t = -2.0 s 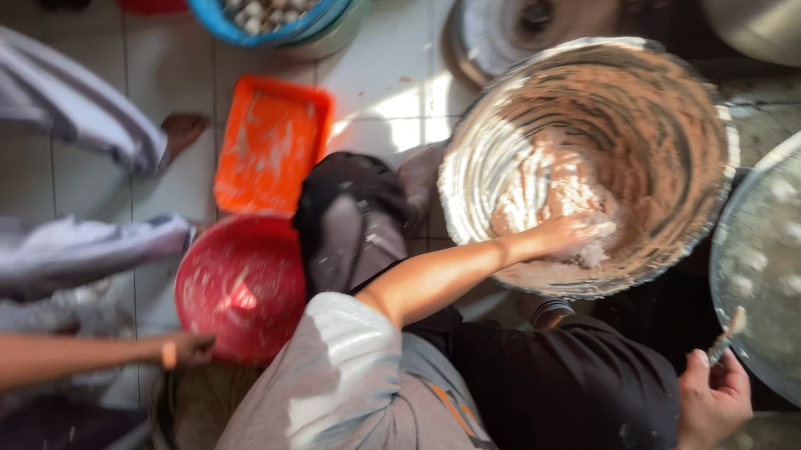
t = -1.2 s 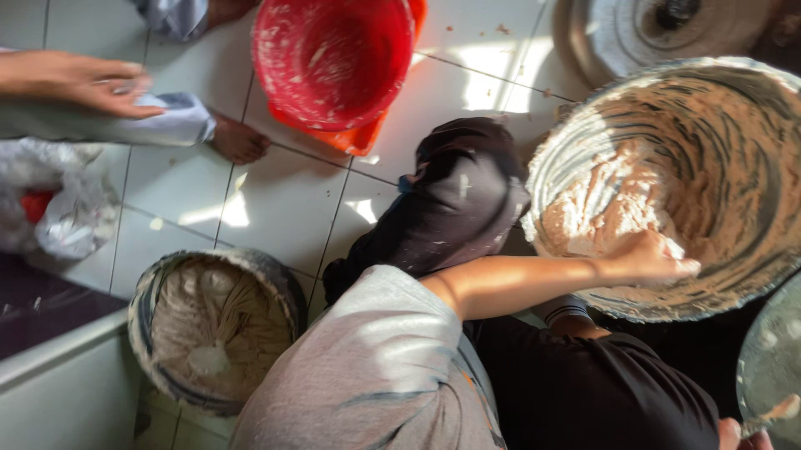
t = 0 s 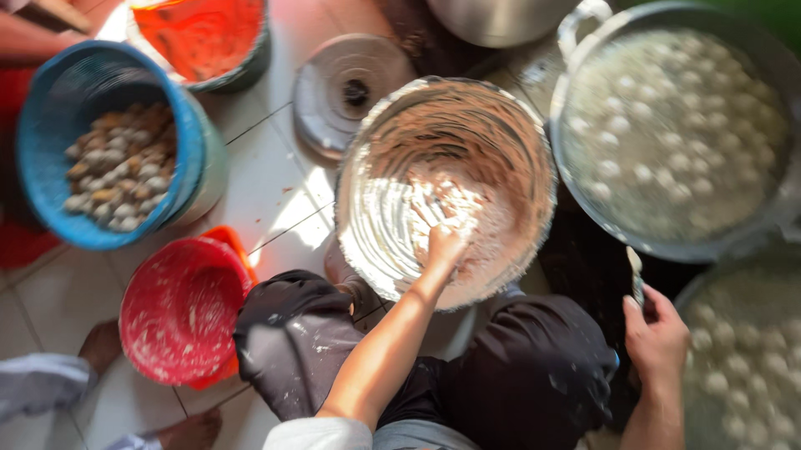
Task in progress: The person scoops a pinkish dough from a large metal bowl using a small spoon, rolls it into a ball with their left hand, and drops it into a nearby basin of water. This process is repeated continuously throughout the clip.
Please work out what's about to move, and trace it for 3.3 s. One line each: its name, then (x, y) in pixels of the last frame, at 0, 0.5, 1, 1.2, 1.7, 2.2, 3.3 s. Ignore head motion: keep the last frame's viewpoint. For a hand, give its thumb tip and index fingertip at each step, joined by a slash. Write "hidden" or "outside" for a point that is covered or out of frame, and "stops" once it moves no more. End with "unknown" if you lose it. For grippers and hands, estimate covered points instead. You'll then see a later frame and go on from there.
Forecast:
small metal spoon: (636, 275) (647, 199) (560, 195) (550, 195) (612, 173) (561, 194) (703, 250)
pink dough ball: hidden hidden (505, 195) (528, 194) (602, 161) hidden hidden
left hand: (470, 221)/(470, 226) (465, 201)/(461, 213) (525, 197)/(512, 197) (539, 201)/(529, 192) (493, 222)/(470, 219) (539, 199)/(524, 200) (487, 231)/(476, 228)
right hand: (630, 295)/(641, 282) (639, 224)/(656, 210) (578, 213)/(572, 197) (562, 215)/(559, 190) (615, 188)/(620, 169) (575, 213)/(572, 197) (688, 270)/(721, 255)

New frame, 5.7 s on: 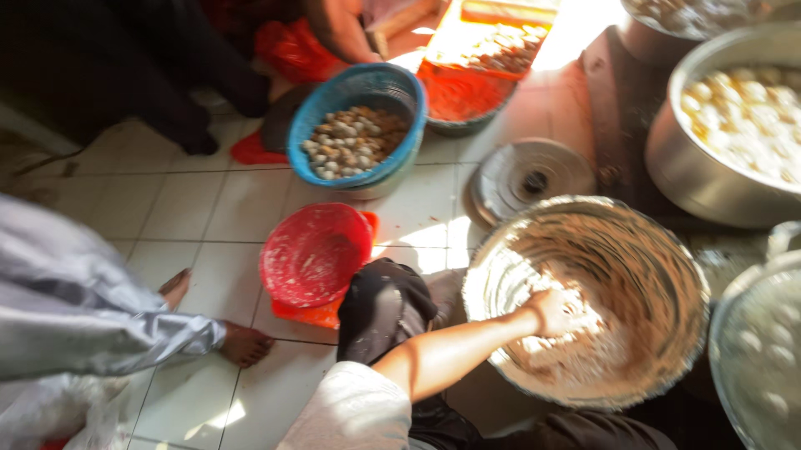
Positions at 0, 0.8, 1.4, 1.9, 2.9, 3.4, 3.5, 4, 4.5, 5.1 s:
small metal spoon: hidden (750, 422) (617, 313) (637, 316) (686, 321) (616, 307) (613, 311) (712, 322) (622, 303) (719, 327)
pink dough ball: hidden hidden (578, 295) (634, 298) hidden hidden hidden hidden hidden hidden
pink dough ball: hidden hidden hidden hidden hidden (600, 297) (598, 299) (707, 306) hidden hidden
pink dough ball: hidden hidden hidden hidden hidden hidden hidden hidden (597, 295) (711, 304)
left hand: (588, 327)/(575, 320) (561, 312)/(554, 308) (597, 304)/(581, 293) (575, 307)/(562, 287) (588, 302)/(570, 293) (601, 312)/(592, 300) (597, 314)/(592, 300) (580, 281)/(557, 277) (603, 312)/(596, 299) (595, 301)/(574, 297)

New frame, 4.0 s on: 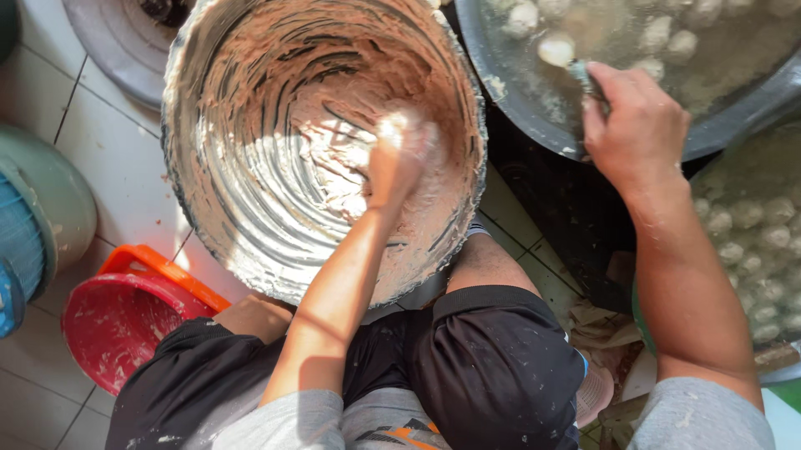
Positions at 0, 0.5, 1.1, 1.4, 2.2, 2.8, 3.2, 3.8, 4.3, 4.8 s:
small metal spoon: (574, 66) (475, 160) (586, 83) (476, 160) (600, 71) (499, 163) (539, 123) (552, 128) (480, 159) (560, 106)
pink dough ball: hidden (448, 160) (558, 56) (548, 60) hidden hidden hidden hidden hidden hidden
pink dough ball: hidden hidden hidden (452, 155) (569, 48) hidden hidden hidden hidden hidden
pink dough ball: hidden hidden hidden hidden hidden hidden hidden hidden (444, 162) (543, 80)
left hand: (426, 130)/(407, 137) (471, 160)/(453, 152) (457, 139)/(436, 153) (472, 152)/(451, 150) (440, 111)/(430, 123) (465, 151)/(446, 144) (465, 143)/(442, 153) (450, 167)/(446, 157) (467, 159)/(445, 153) (434, 169)/(424, 156)
right hand: (592, 97)/(591, 66) (501, 185)/(492, 156) (577, 119)/(577, 87) (501, 185)/(490, 152) (592, 108)/(598, 77) (514, 180)/(502, 147) (553, 150)/(551, 111) (558, 152)/(552, 117) (509, 179)/(499, 143) (561, 136)/(561, 96)

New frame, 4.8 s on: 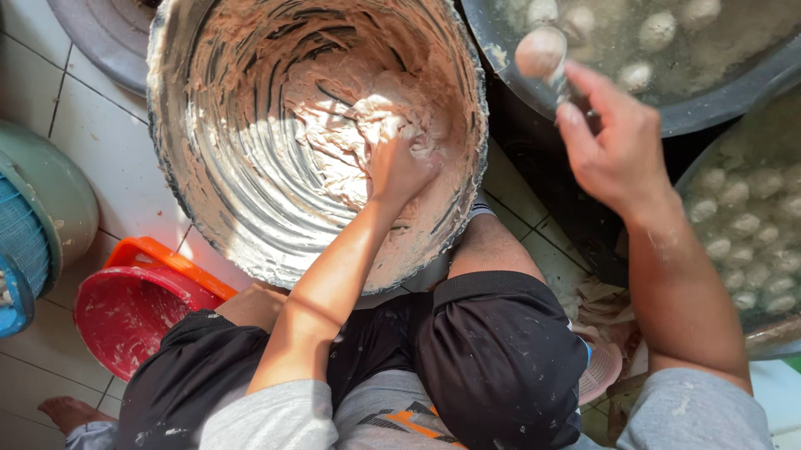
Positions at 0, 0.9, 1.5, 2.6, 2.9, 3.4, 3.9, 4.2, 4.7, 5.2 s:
small metal spoon: (558, 80) (494, 191) (693, 196) (516, 193) (518, 154) (482, 195) (688, 190) (736, 179) (506, 199) (635, 194)
pink dough ball: hidden (471, 170) (689, 169) hidden hidden hidden hidden hidden hidden hidden
pink dough ball: hidden hidden hidden (499, 170) (483, 173) (458, 177) (703, 160) hidden hidden hidden
pink dough ball: hidden hidden hidden hidden hidden hidden hidden hidden (478, 181) (627, 172)
left hand: (433, 154)/(422, 141) (477, 174)/(464, 162) (432, 151)/(423, 157) (439, 162)/(424, 148) (423, 124)/(430, 135) (474, 181)/(461, 166) (425, 163)/(409, 153) (438, 152)/(431, 163) (493, 186)/(475, 175) (428, 167)/(415, 163)
right hand: (560, 113)/(559, 70) (506, 203)/(488, 159) (691, 202)/(717, 172) (514, 206)/(495, 196) (519, 183)/(509, 153) (492, 200)/(476, 166) (681, 196)/(678, 168) (709, 183)/(738, 155) (518, 209)/(503, 165) (636, 202)/(624, 169)

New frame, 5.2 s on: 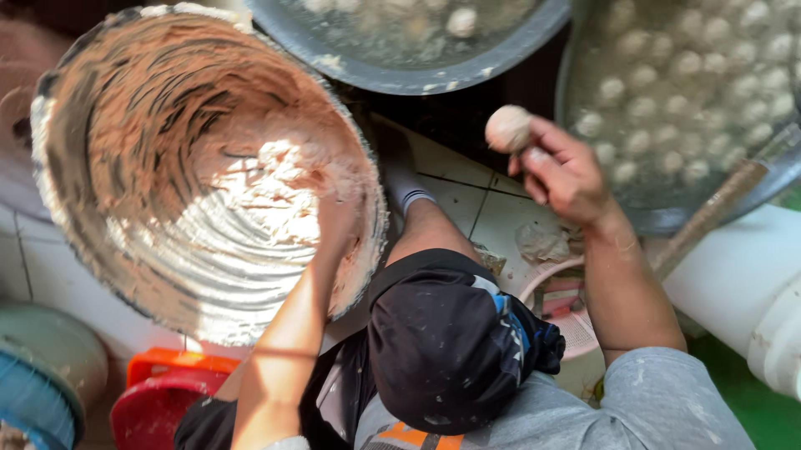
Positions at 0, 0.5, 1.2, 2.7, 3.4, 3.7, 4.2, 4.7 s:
small metal spoon: (526, 146) (536, 111) (458, 177) (550, 136) (599, 89) (400, 175) (421, 185) (631, 113)
pink dough ball: hidden hidden hidden hidden hidden (373, 182) (399, 172) (621, 88)
left hand: (360, 187)/(351, 188) (372, 172)/(346, 185) (356, 158)/(336, 152) (364, 162)/(344, 158) (360, 162)/(342, 166) (391, 176)/(367, 169) (378, 177)/(358, 172) (293, 153)/(265, 145)
right hand: (529, 153)/(507, 127) (540, 140)/(533, 109) (463, 185)/(439, 153) (552, 144)/(536, 119) (579, 125)/(586, 99) (423, 192)/(402, 149) (433, 187)/(408, 171) (619, 129)/(631, 102)

